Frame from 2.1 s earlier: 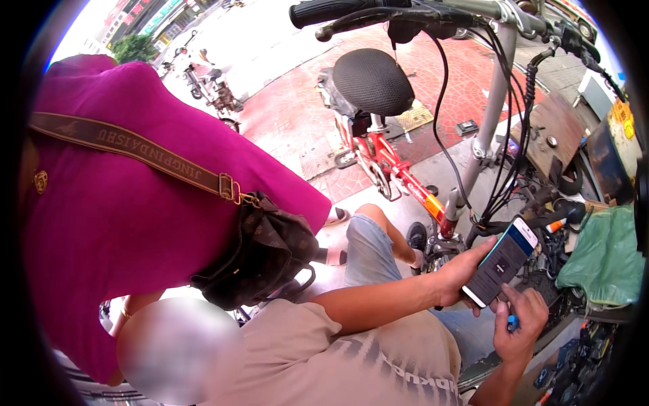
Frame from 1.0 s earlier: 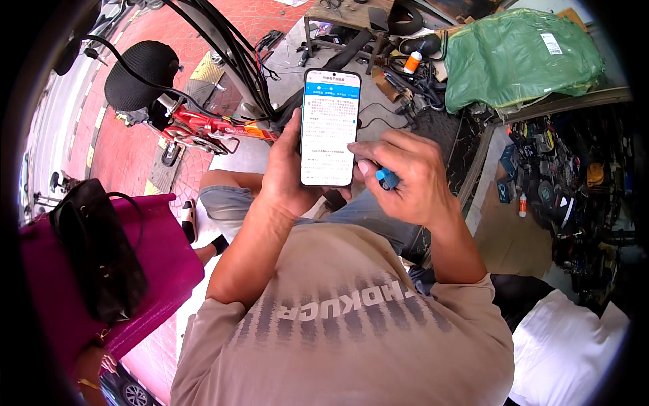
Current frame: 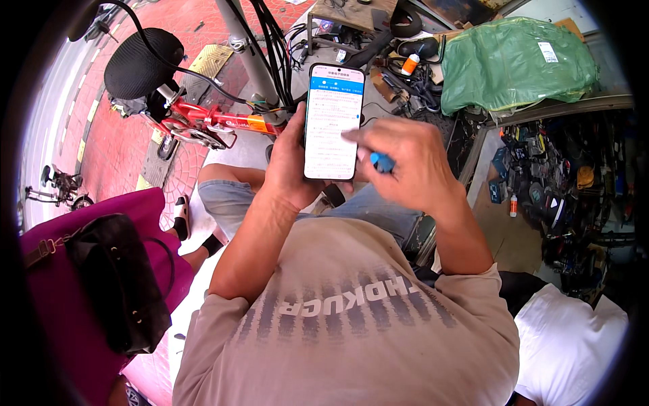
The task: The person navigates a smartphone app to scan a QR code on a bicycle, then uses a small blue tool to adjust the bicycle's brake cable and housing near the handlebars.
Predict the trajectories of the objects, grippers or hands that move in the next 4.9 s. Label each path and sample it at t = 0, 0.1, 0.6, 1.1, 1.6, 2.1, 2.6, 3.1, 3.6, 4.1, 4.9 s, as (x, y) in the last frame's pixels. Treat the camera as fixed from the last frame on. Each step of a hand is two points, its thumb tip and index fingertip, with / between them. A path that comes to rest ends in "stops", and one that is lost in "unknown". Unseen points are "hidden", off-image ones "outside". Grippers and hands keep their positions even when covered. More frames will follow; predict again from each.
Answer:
small blue tool: (381, 162) (376, 153) (385, 151) (377, 198) (378, 165) (378, 161) (389, 170) (390, 190) (378, 167) (385, 171) (377, 165)
left hand: (298, 105)/(344, 108) (297, 104)/(344, 106) (298, 103)/(348, 107) (301, 101)/(357, 111) (301, 104)/(347, 107) (303, 105)/(350, 108) (296, 104)/(348, 108) (300, 101)/(353, 110) stops
right hand: (367, 152)/(351, 132) (365, 148)/(350, 127) (367, 142)/(354, 119) (362, 188)/(355, 173) (367, 152)/(354, 137) (367, 146)/(350, 127) (372, 160)/(354, 143) (373, 176)/(359, 161) (361, 155)/(347, 140) (369, 159)/(354, 140) (365, 153)/(351, 136)

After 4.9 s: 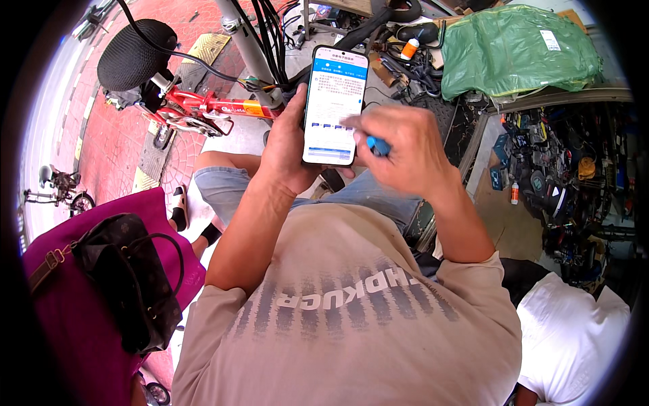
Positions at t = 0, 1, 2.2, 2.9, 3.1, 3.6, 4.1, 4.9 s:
small blue tool: (378, 146) (392, 167) (380, 182) (392, 168) (382, 161) (391, 156) (393, 150) (435, 108)
left hand: (297, 85)/(349, 92) (295, 83)/(346, 89) (297, 83)/(355, 97) (295, 85)/(347, 93) (296, 85)/(345, 93) (296, 85)/(348, 92) (295, 85)/(347, 91) (297, 88)/(366, 91)
right hand: (365, 133)/(351, 115) (373, 153)/(359, 139) (365, 173)/(356, 156) (372, 151)/(362, 139) (366, 145)/(355, 132) (371, 139)/(362, 126) (368, 133)/(365, 123) (404, 91)/(394, 80)

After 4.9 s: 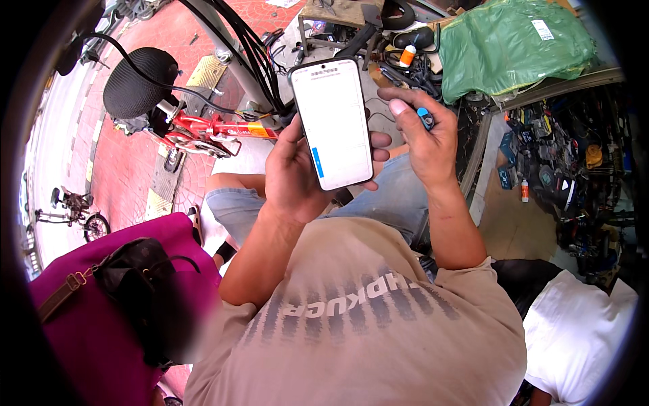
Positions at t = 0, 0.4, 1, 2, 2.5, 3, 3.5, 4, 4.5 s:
smartphone: (333, 124) (287, 113) (230, 113) (203, 116) (206, 121) (202, 120) (204, 121) (201, 121) (207, 121)
small blue tool: (426, 119) (417, 123) (362, 111) (291, 185) (253, 148) (211, 140) (270, 113) (283, 136) (307, 127)
left hand: (291, 113)/(358, 108) (245, 120)/(301, 74) (192, 133)/(233, 68) (169, 142)/(190, 77) (178, 145)/(202, 78) (177, 148)/(197, 91) (172, 142)/(190, 75) (172, 141)/(192, 77) (171, 137)/(197, 77)
right hand: (393, 105)/(383, 95) (382, 109)/(373, 101) (306, 95)/(300, 73) (283, 191)/(235, 159) (242, 145)/(212, 126) (209, 139)/(188, 123) (250, 112)/(225, 95) (276, 129)/(243, 118) (284, 112)/(255, 105)

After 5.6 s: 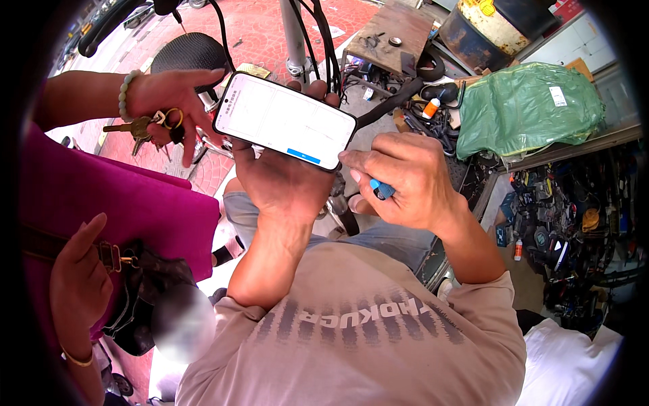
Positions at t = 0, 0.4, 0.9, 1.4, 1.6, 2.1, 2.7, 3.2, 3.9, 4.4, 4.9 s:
smartphone: (285, 121) (284, 116) (285, 116) (289, 119) (293, 117) (367, 140) (399, 172) (399, 169) (374, 169) stops
small blue tool: (381, 189) (380, 180) (384, 167) (366, 184) (356, 188) (413, 207) (413, 210) (419, 200) (409, 232) (412, 241) (416, 244)
left hand: (238, 122)/(288, 80) (235, 118)/(285, 76) (237, 119)/(289, 77) (239, 105)/(309, 83) (242, 102)/(315, 83) (325, 101)/(387, 109) (372, 131)/(415, 155) (370, 132)/(410, 153) (347, 134)/(398, 148) (345, 135)/(399, 155) (338, 131)/(398, 157)
right hand: (362, 173)/(350, 158) (359, 164)/(347, 150) (360, 148)/(353, 134) (346, 171)/(326, 152) (340, 175)/(319, 154) (392, 187)/(380, 161) (402, 205)/(393, 174) (409, 200)/(401, 171) (395, 220)/(387, 202) (396, 222)/(389, 209) (399, 224)/(393, 213)

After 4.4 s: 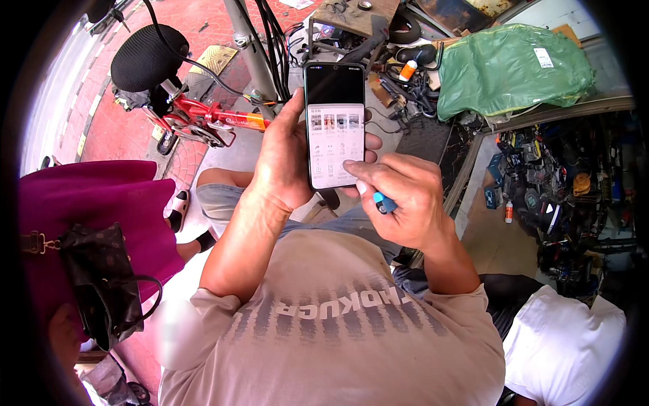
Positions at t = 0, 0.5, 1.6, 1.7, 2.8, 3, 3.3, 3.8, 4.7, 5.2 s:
smartphone: (336, 126) (330, 126) (320, 123) (319, 123) (314, 126) stops
small blue tool: (384, 203) (389, 205) (384, 187) (384, 187) (376, 186) (376, 186) (376, 186) stops
left hand: (296, 91)/(362, 106) (287, 86)/(359, 108) (275, 86)/(342, 92) (274, 87)/(341, 92) (268, 90)/(334, 94) unknown
right hand: (363, 181)/(352, 166) (367, 183)/(357, 170) (362, 169)/(351, 155) (362, 169)/(350, 155) (353, 169)/(341, 154) (355, 170)/(341, 154) (355, 169)/(341, 153) (353, 167)/(340, 152) (346, 164)/(336, 151) (348, 167)/(337, 153)

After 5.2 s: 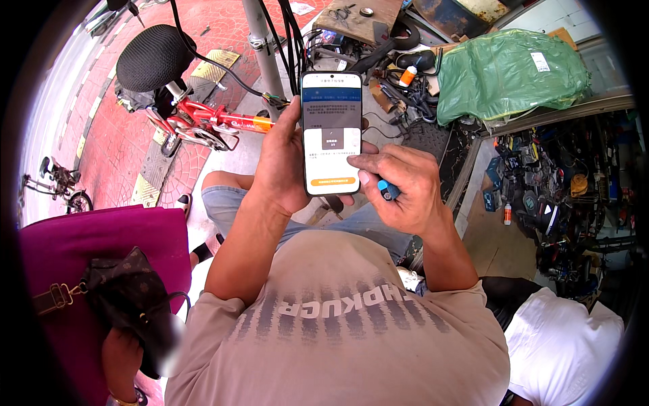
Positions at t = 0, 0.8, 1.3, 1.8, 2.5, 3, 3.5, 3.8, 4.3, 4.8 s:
small blue tool: (388, 190) (378, 210) (384, 207) (386, 202) (389, 193) (384, 203) (387, 200) stops
left hand: (289, 96)/(354, 109) (297, 98)/(360, 115) (299, 99)/(362, 112) (301, 99)/(360, 109) stops
right hand: (366, 174)/(356, 162) (359, 197)/(350, 185) (361, 196)/(355, 182) (364, 192)/(357, 177) (369, 182)/(359, 167) (364, 193)/(358, 180) (363, 189)/(360, 178) (363, 185)/(360, 175) (366, 183)/(360, 173) (367, 184)/(365, 177)

